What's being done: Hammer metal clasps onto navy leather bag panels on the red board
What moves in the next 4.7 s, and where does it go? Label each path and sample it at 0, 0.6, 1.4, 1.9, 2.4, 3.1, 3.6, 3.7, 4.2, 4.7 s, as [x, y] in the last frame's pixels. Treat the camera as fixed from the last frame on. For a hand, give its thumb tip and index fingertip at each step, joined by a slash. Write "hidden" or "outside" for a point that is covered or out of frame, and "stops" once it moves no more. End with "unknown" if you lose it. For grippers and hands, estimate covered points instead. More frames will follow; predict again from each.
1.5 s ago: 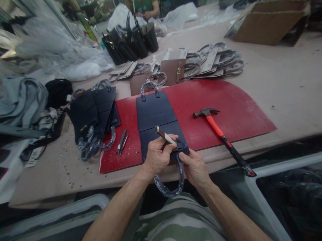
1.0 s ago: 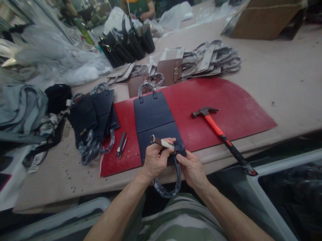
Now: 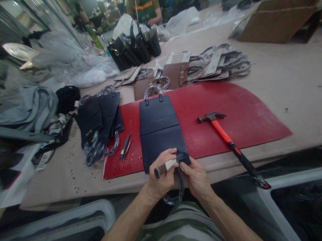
wide two-pronged steel punch: [166, 167] [168, 138] [174, 141] [176, 139] [178, 138] [172, 139] [130, 138] [130, 142] [133, 147] [133, 147]
left hand: [175, 162]/[178, 158] [173, 144]/[176, 142] [175, 147]/[179, 145] [176, 147]/[179, 146] [176, 147]/[179, 146] [174, 145]/[177, 143] [137, 146]/[136, 149] [134, 150]/[132, 155] [152, 155]/[154, 154] [147, 160]/[155, 162]
right hand: [179, 163]/[177, 156] [176, 156]/[176, 154] [223, 145]/[227, 144] [232, 151]/[244, 161] [226, 149]/[240, 156] [180, 153]/[180, 148] [181, 151]/[176, 144] [179, 150]/[174, 143] [178, 150]/[172, 148] [186, 149]/[179, 152]

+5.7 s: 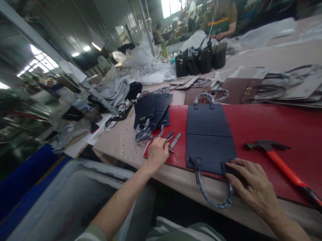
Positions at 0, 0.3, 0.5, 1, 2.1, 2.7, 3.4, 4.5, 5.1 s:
claw hammer with red and black handle: [294, 179] [294, 179] [294, 179] [294, 179] [294, 179] [294, 179] [302, 183] [321, 188] [283, 175]
narrow flat dark steel punch: [168, 137] [168, 137] [168, 137] [172, 136] [212, 157] [213, 157] [213, 158] [213, 160] [211, 163]
left hand: [167, 144]/[169, 144] [164, 139]/[165, 141] [165, 140]/[164, 141] [168, 140]/[166, 142] [205, 164]/[203, 158] [207, 164]/[211, 161] [208, 163]/[212, 161] [210, 165]/[214, 162] [210, 166]/[212, 163]
right hand: [228, 175]/[226, 166] [229, 174]/[227, 166] [229, 173]/[226, 166] [230, 173]/[226, 166] [230, 174]/[226, 166] [230, 174]/[227, 166] [286, 174]/[291, 170] [321, 193]/outside [268, 172]/[266, 167]

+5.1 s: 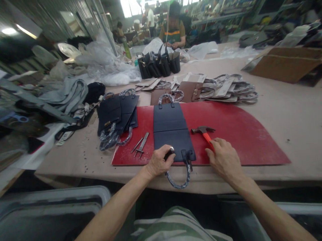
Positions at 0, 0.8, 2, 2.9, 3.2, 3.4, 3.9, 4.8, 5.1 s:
claw hammer with red and black handle: [214, 149] [213, 151] [213, 151] [215, 153] [213, 154] [221, 143] [217, 144] [211, 145] [211, 145]
narrow flat dark steel punch: [170, 152] [163, 149] [168, 155] [172, 153] [174, 152] [174, 152] [175, 152] [166, 142] [137, 137]
left hand: [172, 155]/[174, 152] [168, 152]/[169, 151] [171, 157]/[174, 154] [174, 156]/[176, 154] [174, 156]/[176, 155] [175, 157]/[177, 155] [175, 157]/[177, 155] [170, 148]/[171, 148] [142, 140]/[142, 141]
right hand: [208, 149]/[207, 146] [186, 163]/[192, 156] [181, 164]/[183, 169] [216, 156]/[218, 156] [208, 155]/[209, 154] [215, 146]/[218, 155] unknown

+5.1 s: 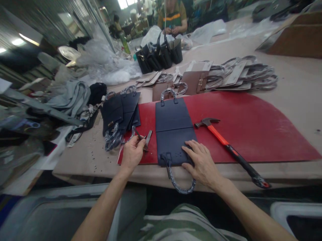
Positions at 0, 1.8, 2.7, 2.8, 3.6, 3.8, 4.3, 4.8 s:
narrow flat dark steel punch: [139, 137] hidden hidden hidden [133, 146] stops
thin round steel punch: [140, 143] [140, 143] [140, 143] [140, 143] [140, 143] [140, 143] [141, 137] [171, 141]

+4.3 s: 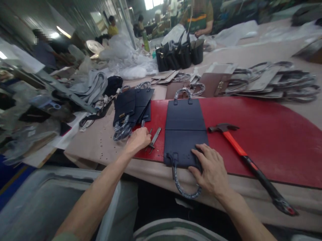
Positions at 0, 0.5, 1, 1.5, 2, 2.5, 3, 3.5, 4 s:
claw hammer with red and black handle: [242, 154] [242, 154] [242, 154] [242, 154] [249, 160] [250, 166] outside [251, 155] [254, 151]
thin round steel punch: [150, 132] [184, 140] [186, 145] [188, 148] [188, 153] [187, 155] [188, 152] [188, 155] [173, 138]
left hand: [148, 135]/[147, 137] [186, 144]/[183, 142] [184, 149]/[186, 149] [185, 152]/[189, 153] [186, 153]/[189, 155] [187, 154]/[190, 157] [188, 155]/[191, 157] [188, 155]/[192, 159] [177, 140]/[178, 143]
right hand: [193, 163]/[192, 151] [192, 165]/[192, 151] [192, 165]/[192, 151] [191, 166]/[192, 151] [233, 154]/[236, 147] [235, 147]/[235, 156] [264, 163]/[267, 175] [245, 150]/[246, 155] [198, 171]/[201, 154]

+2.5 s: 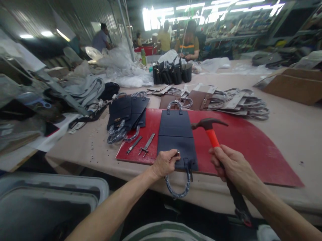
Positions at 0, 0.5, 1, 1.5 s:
claw hammer with red and black handle: [220, 158] [251, 152] [225, 156] [227, 153]
thin round steel punch: [178, 154] [178, 152] [179, 155] [166, 141]
left hand: [178, 156]/[180, 158] [178, 157]/[180, 159] [178, 157]/[181, 160] [169, 143]/[170, 146]
right hand: [213, 148]/[214, 155] [228, 154]/[231, 164] [221, 153]/[222, 157] [186, 171]/[189, 157]

